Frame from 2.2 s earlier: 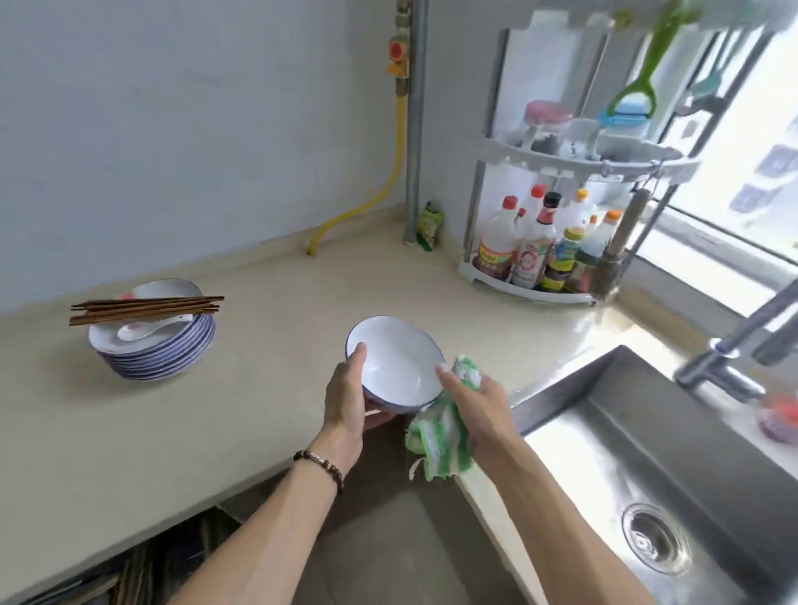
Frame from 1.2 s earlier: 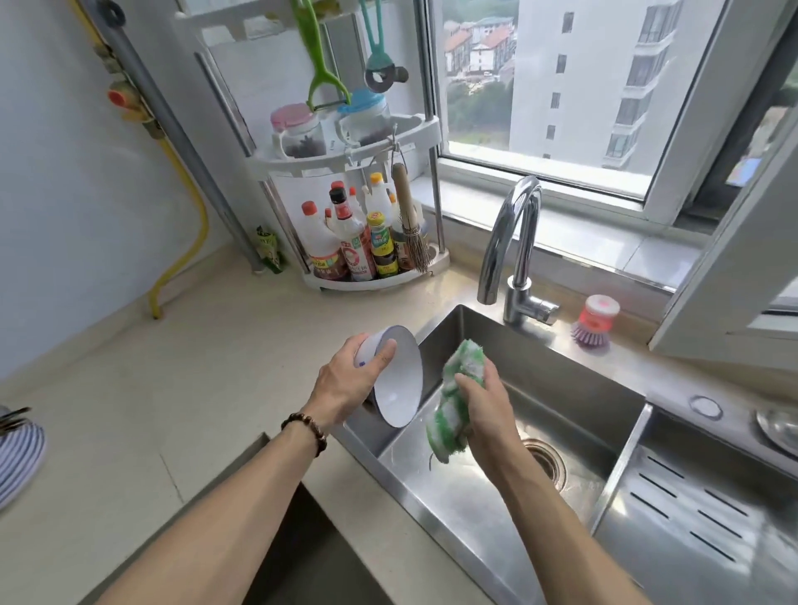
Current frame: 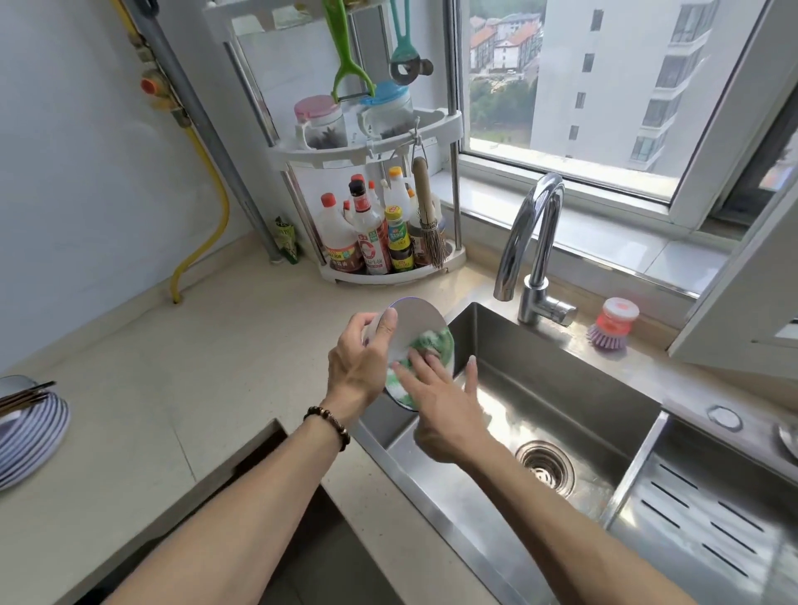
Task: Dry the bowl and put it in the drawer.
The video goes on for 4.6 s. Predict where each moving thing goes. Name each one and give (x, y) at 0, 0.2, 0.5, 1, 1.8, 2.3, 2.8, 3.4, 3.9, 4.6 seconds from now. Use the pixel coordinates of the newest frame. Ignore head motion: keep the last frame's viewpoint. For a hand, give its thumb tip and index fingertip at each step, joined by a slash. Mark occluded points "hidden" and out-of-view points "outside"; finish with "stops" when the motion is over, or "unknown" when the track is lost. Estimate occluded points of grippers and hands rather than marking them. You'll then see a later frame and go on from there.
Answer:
white bowl with blue flowers: (415, 347) (413, 356) (412, 344) (406, 349) (392, 349) (391, 339) (397, 349) (401, 360) (398, 332) (396, 339)
green and white striped cloth: (426, 355) (418, 371) (428, 368) (417, 376) (397, 374) (377, 385) (409, 365) (413, 374) (384, 375) (407, 364)
left hand: (390, 307)/(389, 327) (396, 307)/(395, 331) (402, 345)/(397, 330) (392, 329)/(386, 319) (371, 327)/(369, 338) (365, 329)/(368, 342) (382, 329)/(389, 314) (393, 335)/(395, 343) (373, 323)/(378, 330) (383, 325)/(387, 317)
right hand: (427, 409)/(388, 352) (430, 415)/(383, 362) (423, 402)/(410, 387) (419, 424)/(377, 362) (387, 421)/(369, 380) (394, 401)/(378, 382) (430, 401)/(383, 352) (414, 435)/(380, 373) (393, 413)/(387, 376) (405, 415)/(366, 353)

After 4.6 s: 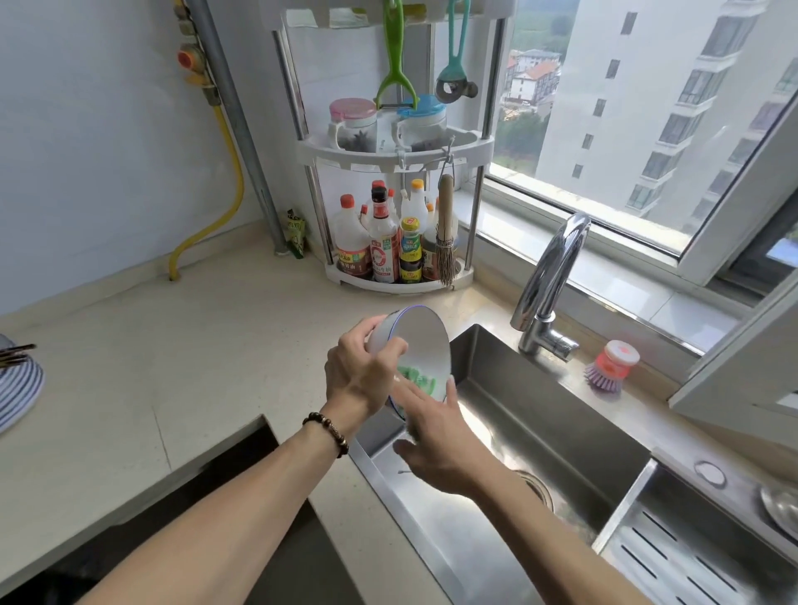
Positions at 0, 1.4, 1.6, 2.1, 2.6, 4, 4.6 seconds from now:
white bowl with blue flowers: (411, 355) (407, 354) (407, 355) (407, 371) (414, 362) (416, 395) (424, 399)
green and white striped cloth: (415, 380) (410, 376) (407, 387) (420, 386) (421, 379) (470, 380) (443, 374)
left hand: (401, 339)/(405, 332) (385, 337)/(394, 327) (390, 336)/(394, 328) (398, 342)/(393, 353) (396, 346)/(402, 325) (407, 441)/(391, 436) (443, 412)/(444, 412)
right hand: (405, 432)/(376, 364) (434, 414)/(392, 356) (412, 436)/(374, 366) (426, 433)/(401, 399) (444, 428)/(400, 365) (471, 408)/(467, 388) (432, 350)/(429, 322)

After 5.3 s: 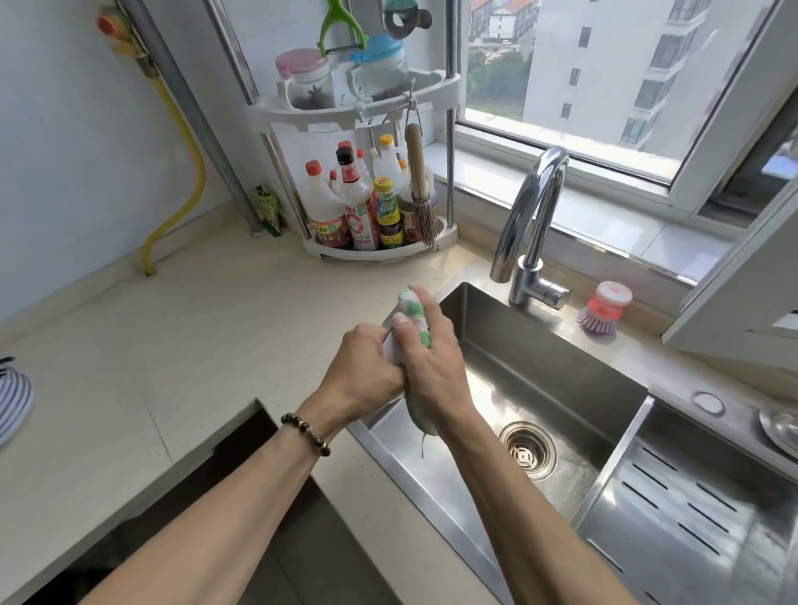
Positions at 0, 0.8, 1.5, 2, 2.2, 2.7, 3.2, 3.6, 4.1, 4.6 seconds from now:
white bowl with blue flowers: (397, 353) (417, 353) (396, 367) (381, 347) (395, 348) (415, 367) (406, 342) (391, 342) (406, 366) (423, 337)
green and white striped cloth: (414, 339) (449, 378) (424, 380) (398, 329) (425, 375) (481, 386) (439, 380) (406, 389) (475, 383) (449, 384)
left hand: (417, 369)/(412, 370) (430, 382)/(415, 379) (415, 388)/(406, 372) (409, 355)/(399, 347) (422, 372)/(408, 352) (433, 388)/(432, 353) (430, 367)/(424, 338) (415, 367)/(407, 346) (420, 388)/(423, 356) (439, 366)/(428, 345)
right hand: (401, 315)/(397, 295) (436, 303)/(406, 326) (404, 304)/(390, 311) (394, 311)/(375, 290) (417, 292)/(399, 281) (456, 284)/(427, 309) (438, 284)/(414, 270) (397, 297)/(378, 277) (434, 277)/(416, 308) (447, 277)/(425, 268)

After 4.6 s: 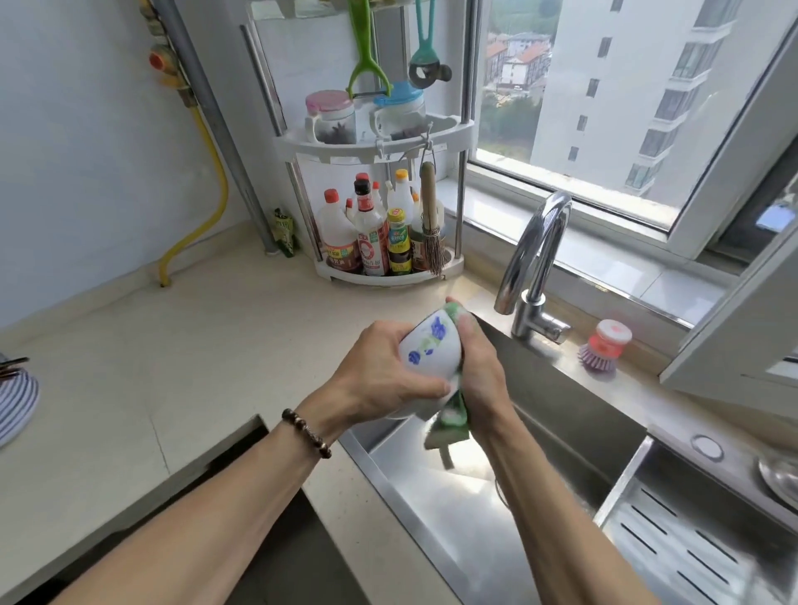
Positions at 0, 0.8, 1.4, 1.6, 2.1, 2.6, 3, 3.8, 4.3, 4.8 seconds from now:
white bowl with blue flowers: (428, 362) (422, 372) (405, 363) (366, 366) (133, 421) outside outside outside outside outside
green and white striped cloth: (450, 409) (460, 425) (435, 411) (384, 397) (231, 473) outside outside outside outside outside
left hand: (442, 391)/(432, 370) (431, 403)/(427, 372) (422, 387)/(414, 364) (389, 391)/(384, 371) (136, 402)/(146, 385) outside outside outside outside outside
right hand: (454, 306)/(434, 297) (446, 320)/(410, 342) (432, 307)/(409, 305) (379, 318)/(361, 303) (228, 363)/(205, 376) outside outside outside outside outside

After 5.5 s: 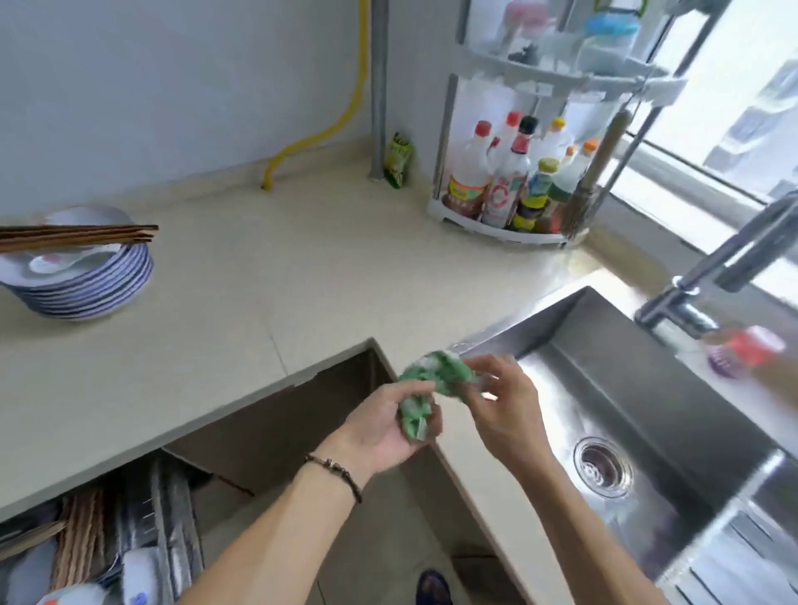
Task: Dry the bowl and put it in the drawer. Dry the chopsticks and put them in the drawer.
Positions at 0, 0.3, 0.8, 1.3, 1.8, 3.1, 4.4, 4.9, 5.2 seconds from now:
green and white striped cloth: (428, 387) (536, 376) hidden hidden hidden (626, 369) (212, 275) (169, 235) (198, 218)
left hand: (447, 390)/(445, 386) (570, 377)/(563, 374) (606, 357)/(620, 367) (640, 412)/(651, 398) (626, 341)/(630, 341) (627, 366)/(615, 362) (186, 253)/(159, 234) (154, 231)/(155, 228) (143, 210)/(141, 197)
right hand: (455, 381)/(453, 373) (584, 405)/(571, 344) (636, 385)/(623, 374) (666, 403)/(666, 381) (655, 366)/(644, 361) (632, 377)/(630, 357) (260, 247)/(232, 247) (170, 231)/(175, 211) (167, 209)/(195, 205)

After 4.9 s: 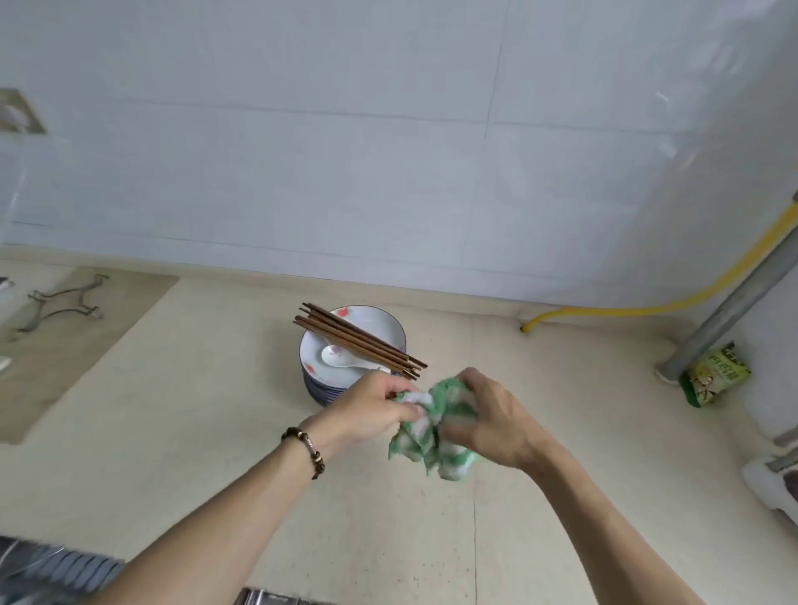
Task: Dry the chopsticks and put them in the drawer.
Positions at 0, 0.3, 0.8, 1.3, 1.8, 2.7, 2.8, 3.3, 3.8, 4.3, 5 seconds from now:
green and white striped cloth: (434, 427) (461, 401) (456, 376) (463, 383) (450, 378) (396, 285) (389, 288) (405, 279) (386, 287) (421, 268) (403, 261)
bunch of brown wooden chopsticks: (358, 346) (358, 346) (361, 344) (355, 350) (345, 351) (343, 335) (339, 341) (348, 325) (375, 291) (373, 295) (352, 287)
left hand: (423, 414)/(426, 413) (417, 367)/(420, 350) (358, 341)/(380, 334) (346, 350)/(375, 345) (336, 353)/(365, 352) (371, 289)/(375, 301) (368, 295)/(369, 305) (347, 316)/(358, 340) (342, 307)/(356, 313) (363, 293)/(360, 321) (339, 282)/(336, 306)
right hand: (438, 424)/(450, 401) (438, 379)/(464, 384) (440, 350)/(469, 361) (452, 356)/(472, 371) (440, 355)/(468, 367) (390, 282)/(386, 280) (381, 286)/(383, 286) (394, 258)/(384, 252) (380, 264)/(362, 262) (409, 248)/(407, 260) (396, 244)/(382, 255)

